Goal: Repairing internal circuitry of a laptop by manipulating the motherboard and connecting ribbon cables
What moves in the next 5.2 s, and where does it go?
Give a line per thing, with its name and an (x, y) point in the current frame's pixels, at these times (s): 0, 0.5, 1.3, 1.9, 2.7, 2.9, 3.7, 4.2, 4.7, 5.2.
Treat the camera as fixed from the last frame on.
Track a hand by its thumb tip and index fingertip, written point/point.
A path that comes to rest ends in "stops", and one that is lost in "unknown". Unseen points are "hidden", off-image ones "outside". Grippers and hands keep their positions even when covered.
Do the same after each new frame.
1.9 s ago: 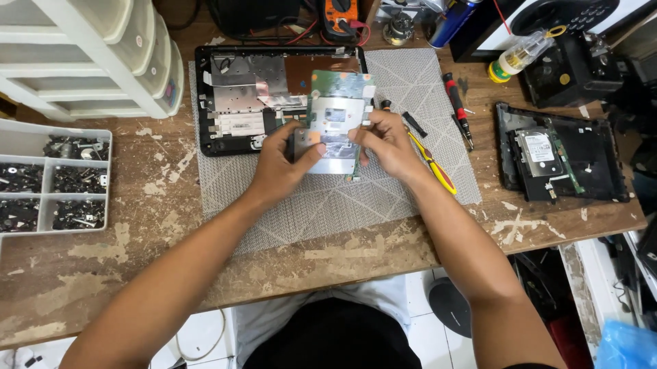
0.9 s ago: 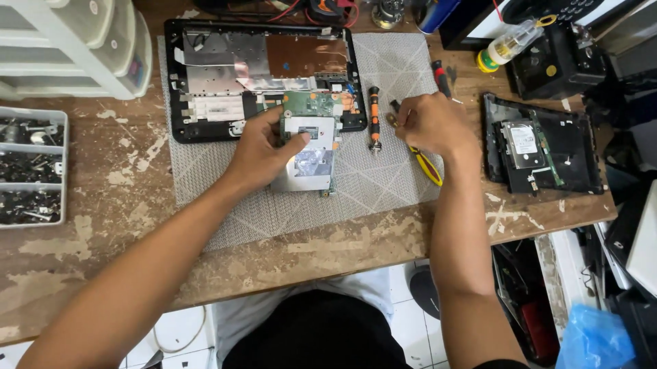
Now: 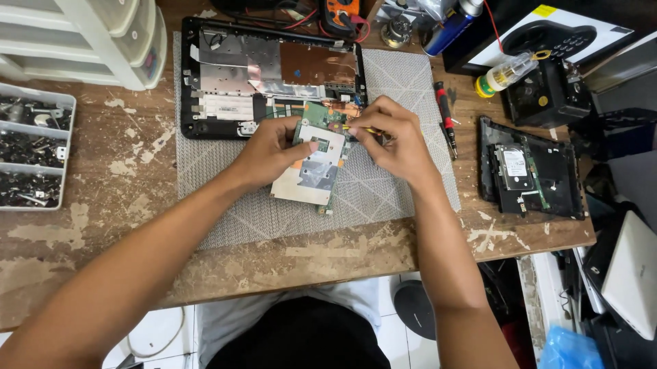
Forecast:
green motherboard with silver shield: (313, 158) (311, 169) (312, 178) (313, 160) (315, 156) (315, 154) (315, 156) (313, 152) (317, 154) (315, 159)
small yellow-handled brush: (378, 132) (380, 135) (368, 142) (375, 139) (387, 132) (390, 127) (401, 120) (394, 123) (402, 121) (380, 126)
left hand: (318, 143)/(319, 145) (319, 159)/(326, 157) (320, 167)/(328, 164) (313, 147)/(323, 139) (322, 147)/(327, 139) (319, 143)/(325, 132) (320, 141)/(324, 136) (316, 142)/(323, 135) (321, 142)/(325, 136) (317, 151)/(324, 144)
right hand: (354, 131)/(346, 129) (355, 137)/(346, 139) (337, 142)/(335, 144) (351, 139)/(348, 140) (361, 130)/(356, 131) (361, 120)/(356, 122) (373, 112)/(367, 113) (368, 119)/(366, 122) (376, 117)/(377, 116) (357, 119)/(354, 118)

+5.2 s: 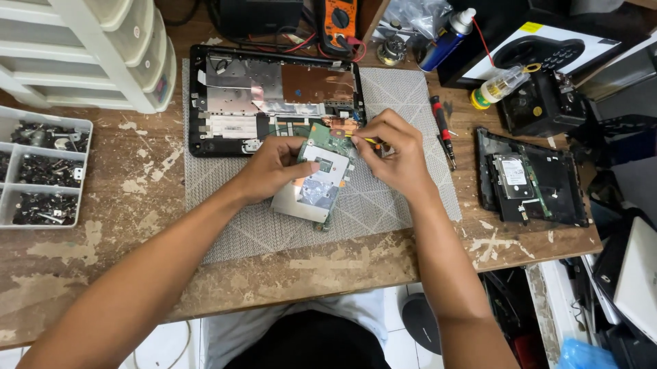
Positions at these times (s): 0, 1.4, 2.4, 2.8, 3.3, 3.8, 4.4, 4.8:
green motherboard with silver shield: (316, 174) (307, 131) (322, 142) (316, 124) (326, 121) (307, 146) (304, 141) (300, 139)
small yellow-handled brush: (376, 141) (374, 141) (384, 135) (387, 130) (388, 128) (375, 144) (372, 148) (369, 150)
left hand: (318, 167)/(324, 159) (305, 145)/(292, 121) (323, 173)/(316, 147) (302, 148)/(302, 136) (309, 147)/(313, 132) (319, 168)/(313, 139) (316, 156)/(307, 138) (318, 152)/(307, 141)
right hand: (354, 135)/(351, 135) (360, 130)/(352, 124) (372, 123)/(365, 117) (375, 119)/(365, 113) (378, 117)/(371, 112) (352, 136)/(347, 131) (344, 141)/(349, 140) (347, 143)/(350, 145)

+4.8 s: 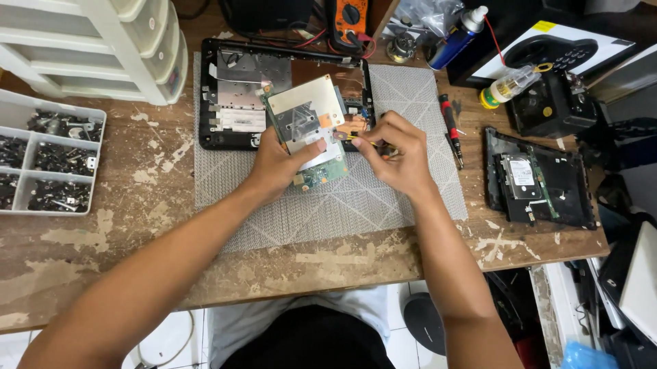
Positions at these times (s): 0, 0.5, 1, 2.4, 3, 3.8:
small yellow-handled brush: (377, 145) (366, 148) (366, 147) (367, 147) (369, 148) (363, 154)
left hand: (325, 145)/(315, 134) (327, 143)/(316, 125) (329, 147)/(321, 126) (324, 147)/(321, 126) (317, 137)/(308, 118) (319, 139)/(310, 130)
right hand: (354, 138)/(358, 139) (345, 139)/(355, 151) (344, 134)/(355, 149) (350, 141)/(344, 141) (352, 144)/(345, 147) (345, 147)/(347, 153)

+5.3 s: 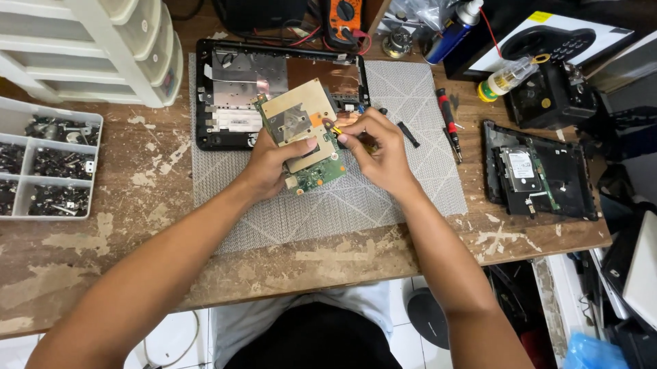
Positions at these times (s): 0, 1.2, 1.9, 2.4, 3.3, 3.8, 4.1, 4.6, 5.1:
green motherboard with silver shield: (303, 135) (304, 136) (312, 150) (319, 156) (326, 166) (327, 192) (327, 195) (327, 196) (318, 202)
small yellow-handled brush: (361, 141) (380, 135) (374, 134) (381, 126) (398, 121) (383, 142) (374, 142) (389, 136) (369, 132)
left hand: (318, 142)/(313, 123) (320, 145)/(317, 125) (328, 166)/(326, 144) (332, 174)/(332, 155) (335, 180)/(338, 163) (333, 195)/(342, 186) (334, 195)/(343, 182) (335, 196)/(347, 168) (334, 188)/(351, 166)
right hand: (341, 136)/(340, 132) (363, 123)/(356, 119) (359, 119)/(354, 116) (367, 114)/(360, 109) (379, 109)/(375, 111) (358, 140)/(354, 141) (351, 141)/(347, 142) (364, 134)/(361, 133) (349, 145)/(346, 145)

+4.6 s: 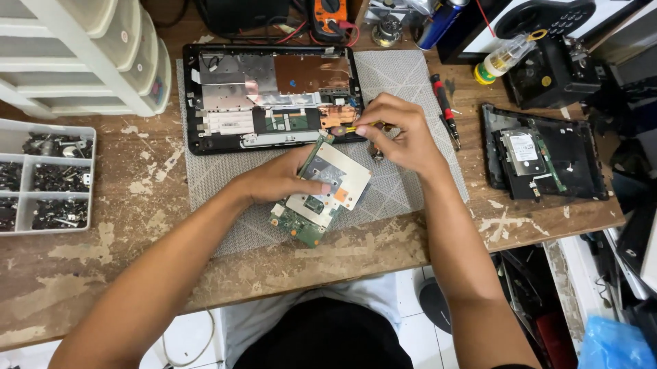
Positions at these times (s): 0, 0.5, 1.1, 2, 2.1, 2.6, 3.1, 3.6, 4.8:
small yellow-handled brush: (380, 128) (361, 126) (370, 133) (369, 131) (366, 128) (361, 139) (372, 128) (362, 122) (349, 137)
left hand: (329, 193)/(341, 163) (327, 185)/(345, 162) (329, 187)/(345, 164) (326, 182)/(337, 156) (329, 183)/(338, 158) (329, 176)/(336, 148) (331, 178)/(338, 149) (329, 192)/(344, 162) (320, 184)/(333, 158)
right hand: (355, 128)/(352, 128) (341, 140)/(337, 140) (350, 142)/(343, 140) (350, 132)/(345, 133) (346, 136)/(342, 137) (340, 140)/(332, 140) (353, 131)/(345, 130) (344, 134)/(339, 135) (328, 136)/(321, 137)

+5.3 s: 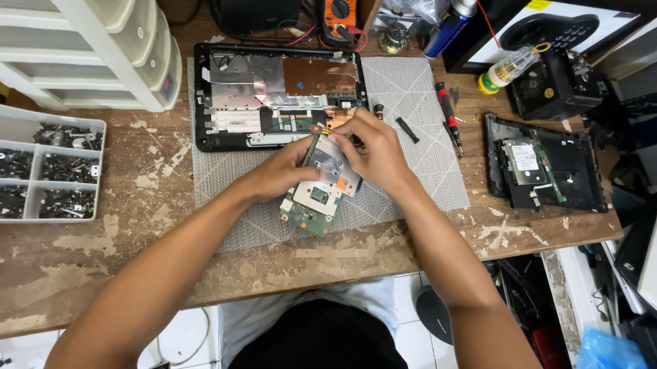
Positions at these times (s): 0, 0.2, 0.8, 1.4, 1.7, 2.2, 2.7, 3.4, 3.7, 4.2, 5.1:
green motherboard with silver shield: (320, 184) (319, 181) (318, 181) (319, 185) (319, 183) (317, 189) (325, 173) (324, 173) (326, 172) (322, 176) (321, 175)
small yellow-handled brush: (353, 137) (353, 135) (350, 135) (358, 134) (361, 129) (364, 133) (367, 131) (345, 136) (345, 136) (359, 133) (355, 138)
left hand: (322, 180)/(336, 158) (318, 177)/(330, 157) (322, 176)/(335, 154) (319, 180)/(335, 158) (319, 176)/(335, 156) (319, 182)/(338, 159) (323, 172)/(331, 144) (322, 169)/(329, 145) (317, 160)/(326, 137) (319, 161)/(330, 137) (325, 167)/(329, 147)
right hand: (334, 135)/(334, 134) (336, 132)/(335, 135) (329, 131)/(332, 130) (337, 130)/(336, 131) (338, 127)/(337, 128) (342, 132)/(341, 133) (347, 124)/(344, 124) (328, 134)/(324, 136) (327, 133)/(324, 134) (343, 122)/(338, 120) (335, 130)/(329, 128)

